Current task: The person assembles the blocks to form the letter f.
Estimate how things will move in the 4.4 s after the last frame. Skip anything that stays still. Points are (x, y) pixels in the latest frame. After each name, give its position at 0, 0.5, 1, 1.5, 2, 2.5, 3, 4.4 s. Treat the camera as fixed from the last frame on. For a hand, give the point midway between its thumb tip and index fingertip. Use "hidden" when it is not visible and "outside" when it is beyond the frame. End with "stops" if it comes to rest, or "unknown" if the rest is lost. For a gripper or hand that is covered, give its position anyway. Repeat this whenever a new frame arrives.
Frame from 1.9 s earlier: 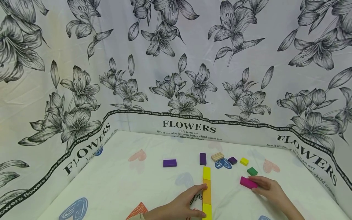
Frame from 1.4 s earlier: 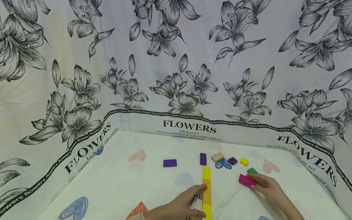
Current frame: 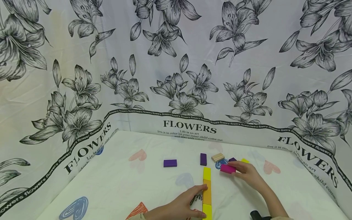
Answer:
magenta rectangular block: (228, 169) (223, 168) (220, 170) (219, 171) (218, 172) (218, 172) (218, 172) (221, 171)
right hand: (227, 169) (223, 168) (218, 169) (217, 170) (216, 171) (216, 172) (215, 172) (208, 165)

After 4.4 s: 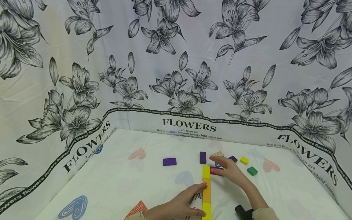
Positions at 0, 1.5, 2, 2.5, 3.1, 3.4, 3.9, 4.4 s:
purple rectangular block: (170, 161) (170, 161) (170, 161) (170, 161) (170, 161) (170, 161) (170, 165) (174, 167)
right hand: (207, 164) (180, 155) (174, 163) (172, 163) (169, 160) (168, 161) (169, 167) (173, 168)

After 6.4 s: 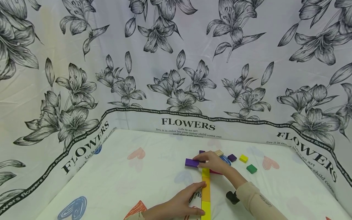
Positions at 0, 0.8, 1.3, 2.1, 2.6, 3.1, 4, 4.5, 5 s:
right hand: (191, 164) (195, 167) (196, 167) (196, 167) (196, 167) (195, 167) (196, 160) (197, 155) (198, 156)

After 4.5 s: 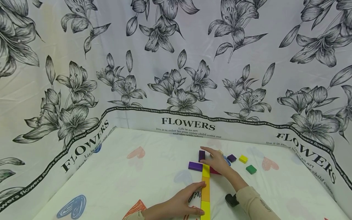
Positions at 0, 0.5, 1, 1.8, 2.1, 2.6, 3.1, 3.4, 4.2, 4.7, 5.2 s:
right hand: (197, 155) (198, 156) (199, 156) (200, 155) (202, 153) (204, 152) (204, 155) (204, 156) stops

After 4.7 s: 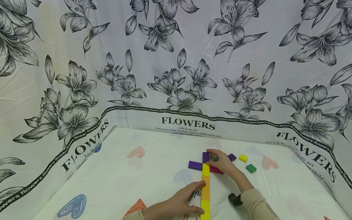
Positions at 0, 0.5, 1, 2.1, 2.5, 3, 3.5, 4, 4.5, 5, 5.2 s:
natural wood block: (215, 154) (215, 154) (215, 154) (215, 154) (215, 154) (215, 154) (215, 154) (217, 153) (217, 151) (214, 145) (212, 143)
right hand: (203, 157) (203, 157) (203, 158) (204, 157) (207, 153) (213, 152) (214, 153) (214, 153) (214, 151) (212, 145) (210, 143)

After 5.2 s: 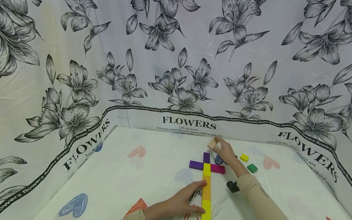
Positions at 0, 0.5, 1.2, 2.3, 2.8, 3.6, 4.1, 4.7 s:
natural wood block: (213, 143) (210, 143) (208, 145) (207, 147) stops
right hand: (211, 143) (207, 143) (205, 145) (205, 147) (205, 147) (206, 147) (207, 147) (215, 148)

